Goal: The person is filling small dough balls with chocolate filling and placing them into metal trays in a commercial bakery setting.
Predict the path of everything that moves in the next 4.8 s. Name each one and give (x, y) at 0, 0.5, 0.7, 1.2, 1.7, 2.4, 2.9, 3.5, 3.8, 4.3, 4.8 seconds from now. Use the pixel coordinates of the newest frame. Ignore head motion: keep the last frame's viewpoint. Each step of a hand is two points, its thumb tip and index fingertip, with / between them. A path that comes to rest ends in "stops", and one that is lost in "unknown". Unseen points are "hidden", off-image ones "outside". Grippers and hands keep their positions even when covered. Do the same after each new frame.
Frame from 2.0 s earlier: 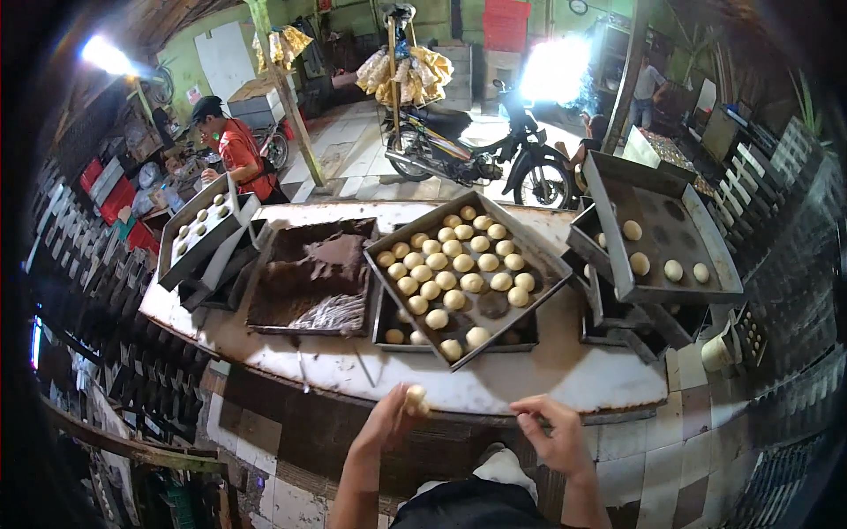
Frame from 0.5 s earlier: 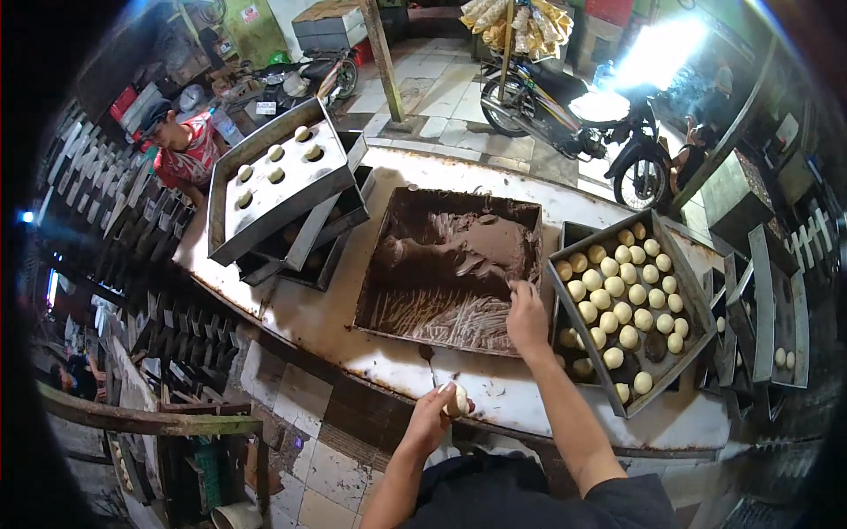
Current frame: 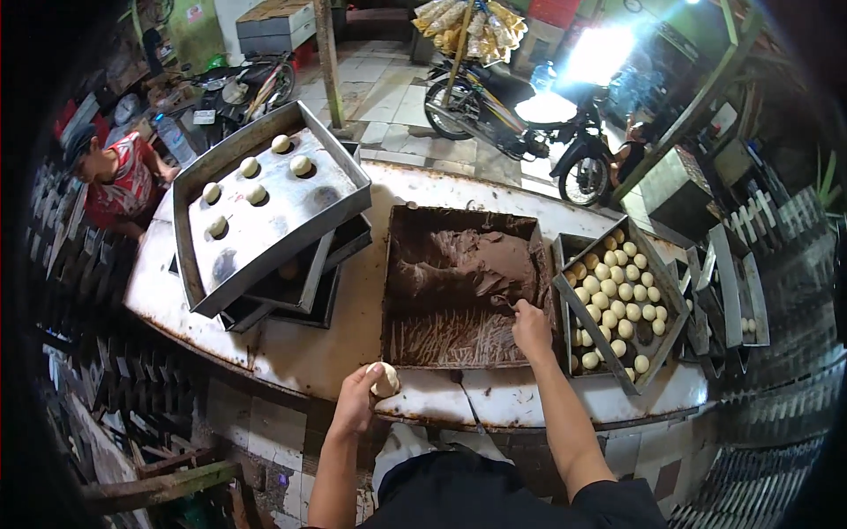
pale dough ball: (384, 380) (497, 360) (497, 347) (544, 409) (497, 492) (609, 503) (639, 472) (703, 393) (725, 355) (749, 299) (737, 293)
pale dough ball: (642, 364) (642, 364) (642, 364) (642, 364) (642, 364) (642, 364) (642, 364) (642, 364) (642, 364) (622, 364) (626, 364)
thin metal filling spatula: (508, 304) (517, 351) (525, 371) (541, 380) (553, 385) stops
left hand: (379, 367)/(393, 372) (491, 350)/(502, 352) (475, 334)/(495, 333) (547, 419)/(540, 393) (494, 479)/(501, 467) (610, 507)/(617, 488) (646, 461)/(639, 464) (678, 401)/(683, 386) (680, 395)/(692, 376) (612, 370)/(607, 357) (620, 368)/(607, 365)
right hand: (522, 315)/(519, 308) (515, 361)/(516, 357) (533, 377)/(536, 374) (558, 414)/(549, 387) (521, 502)/(521, 492) (611, 501)/(615, 491) (645, 469)/(646, 465) (671, 401)/(659, 396) (682, 392)/(672, 385) (746, 308)/(749, 292) (751, 341)/(753, 333)

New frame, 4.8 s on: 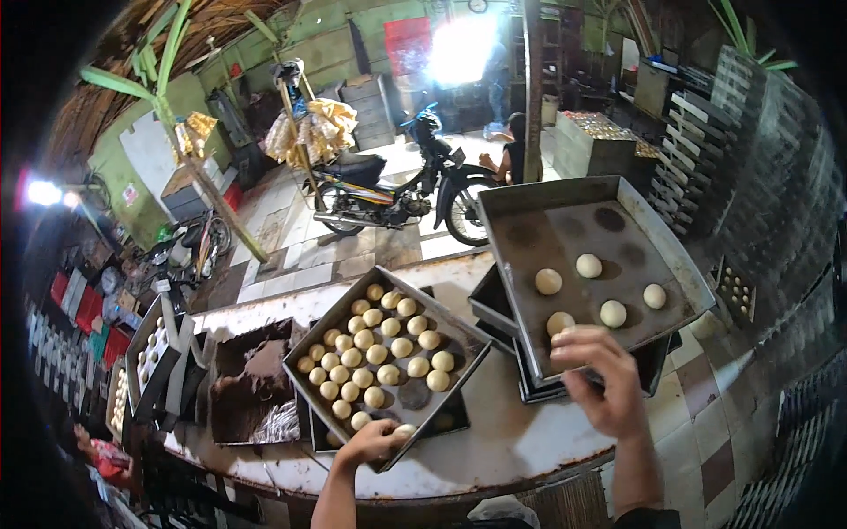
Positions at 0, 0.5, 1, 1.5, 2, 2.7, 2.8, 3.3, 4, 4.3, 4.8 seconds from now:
pale dough ball: (404, 432) outside outside (287, 501) (265, 474) (224, 434) (234, 433) (240, 423) (218, 490) outside outside
thin metal filling spatula: (321, 457) (321, 457) (321, 457) (321, 457) (288, 401) (273, 401) (255, 404) (256, 439) (293, 460) (310, 468) (310, 468)
left hand: (401, 437)/(398, 433) outside outside (281, 495)/(291, 492) (264, 467)/(276, 469) (226, 430)/(236, 432) (237, 429)/(247, 430) (233, 414)/(245, 415) (225, 502)/(232, 478) (202, 524)/(212, 514) outside
right hand: (568, 370)/(563, 354) outside outside (327, 467)/(325, 452) (304, 409)/(303, 400) (283, 408)/(283, 400) (267, 418)/(267, 411) (268, 445)/(270, 445) (235, 505)/(225, 471) outside/(201, 523) outside

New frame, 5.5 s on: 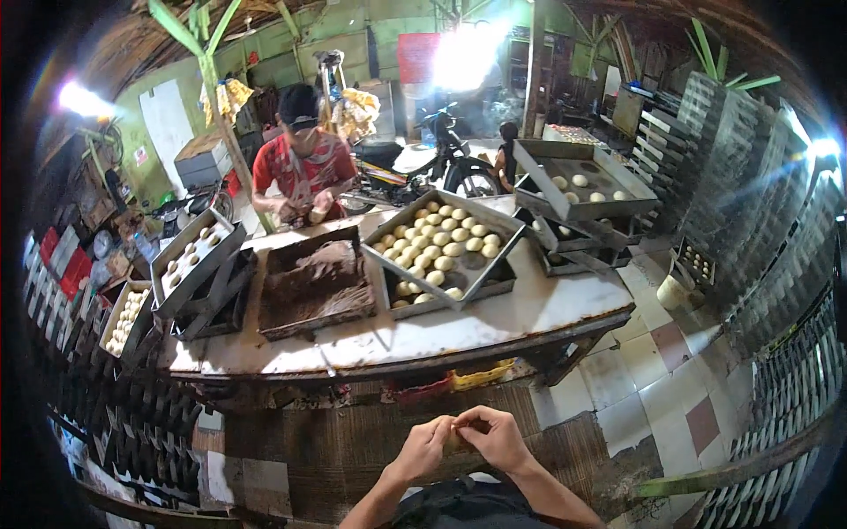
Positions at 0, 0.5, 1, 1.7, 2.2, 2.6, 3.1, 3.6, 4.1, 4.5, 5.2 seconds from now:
pale dough ball: (453, 430) hidden hidden (514, 262) (607, 176) stops
pale dough ball: (435, 278) (435, 278) (435, 278) (435, 278) (435, 275) (423, 283) (412, 411) (368, 384) (328, 355) (313, 336) (257, 326)
thin metal filling spatula: (380, 339) (380, 339) (380, 339) (380, 339) (380, 339) (380, 339) (380, 339) (380, 339) (378, 333) (339, 282) (299, 303)
left hand: (447, 418)/(455, 421) (529, 370)/(524, 373) (484, 335)/(493, 315) (491, 274)/(488, 257) (451, 307)/(441, 293) (429, 292)/(423, 293) (398, 405)/(407, 407) (359, 398)/(366, 395) (329, 362)/(337, 361) (318, 339)/(328, 344) (259, 325)/(268, 327)
right hand: (457, 428)/(453, 420) (526, 371)/(518, 363) (495, 329)/(481, 333) (522, 262)/(510, 259) (606, 183)/(602, 173) (598, 190)/(596, 190) (441, 354)/(436, 355) (338, 386)/(337, 378) (380, 340)/(384, 328) (350, 295)/(348, 289) (309, 310)/(308, 308)

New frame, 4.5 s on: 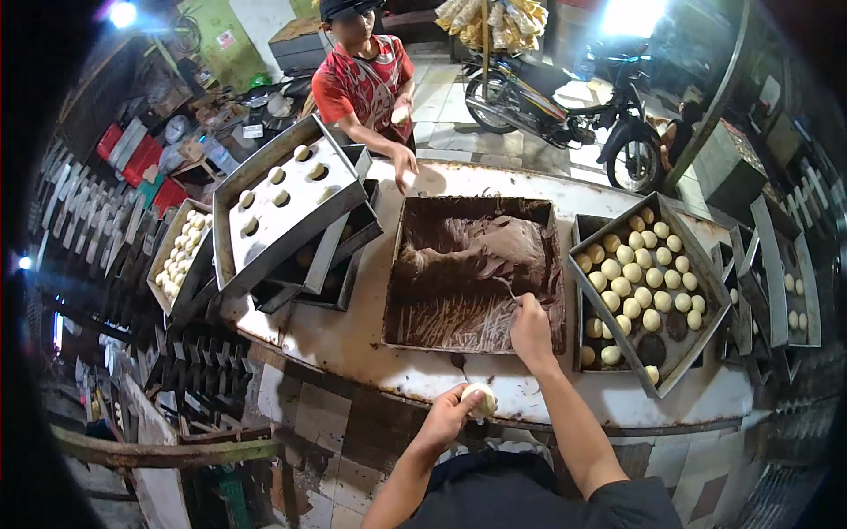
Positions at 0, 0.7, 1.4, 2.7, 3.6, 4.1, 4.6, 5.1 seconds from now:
pale dough ball: (478, 399) (381, 341) (518, 351) outside (747, 338) (777, 250) (765, 235) (765, 235)
pale dough ball: (651, 320) (651, 320) (651, 320) (651, 320) (651, 320) (637, 318) (651, 324) (664, 420)
thin metal filling spatula: (508, 288) (441, 299) hidden (546, 395) stops
left hand: (475, 391)/(484, 390) (380, 332)/(393, 333) (503, 368)/(509, 342) outside (746, 441)/(753, 431) (641, 337)/(641, 307) (659, 322)/(649, 323) (668, 425)/(666, 412)
right hand: (521, 313)/(520, 303) (457, 318)/(454, 311) (529, 380)/(534, 370) outside (747, 445)/(733, 429) (778, 256)/(779, 238) (782, 299)/(782, 283) (690, 432)/(691, 425)

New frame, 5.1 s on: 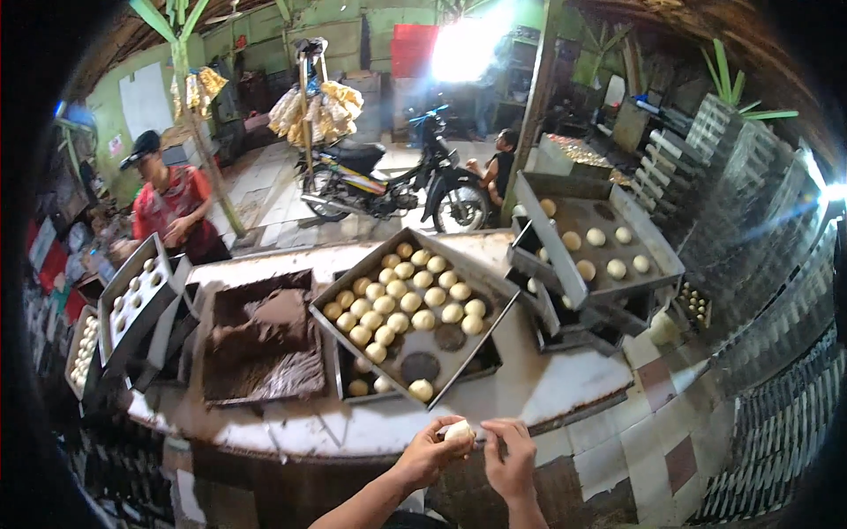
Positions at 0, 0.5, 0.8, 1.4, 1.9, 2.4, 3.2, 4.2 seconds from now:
pale dough ball: (458, 432) (304, 481) (248, 471) (205, 395) (237, 381) (237, 435) outside hidden
thin metal filling spatula: (328, 431) (328, 431) (308, 383) (267, 357) (262, 394) hidden hidden (387, 467)
left hand: (462, 436)/(463, 423) (305, 473)/(314, 466) (264, 468)/(268, 458) (223, 400)/(231, 399) (245, 381)/(257, 377) (257, 434)/(269, 424) outside (566, 455)/(561, 446)
right hand: (486, 437)/(482, 429) (337, 431)/(344, 416) (322, 392)/(320, 382) (290, 370)/(288, 359) (289, 405)/(293, 403) (272, 438)/(264, 418) outside (562, 456)/(537, 451)

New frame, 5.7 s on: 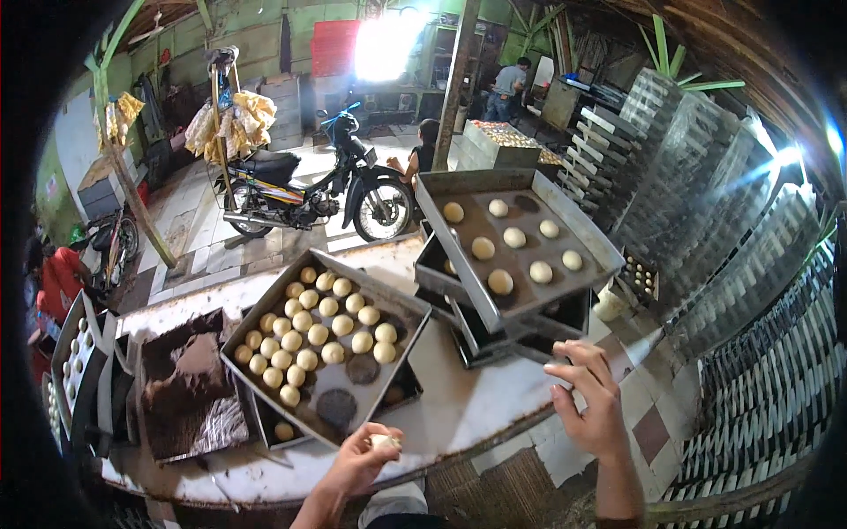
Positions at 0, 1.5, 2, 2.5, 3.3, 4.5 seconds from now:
pale dough ball: (384, 444) (171, 467) (194, 447) (193, 461) outside hidden
thin metal filling spatula: (218, 491) (187, 401) (161, 428) (241, 457) outside hidden
left hand: (385, 449)/(385, 434) (170, 465)/(179, 464) (191, 444)/(200, 442) (198, 471)/(198, 453) outside outside
right hand: (552, 389)/(549, 372) (218, 407)/(214, 400) (191, 437)/(193, 435) (259, 461)/(256, 450) outside outside

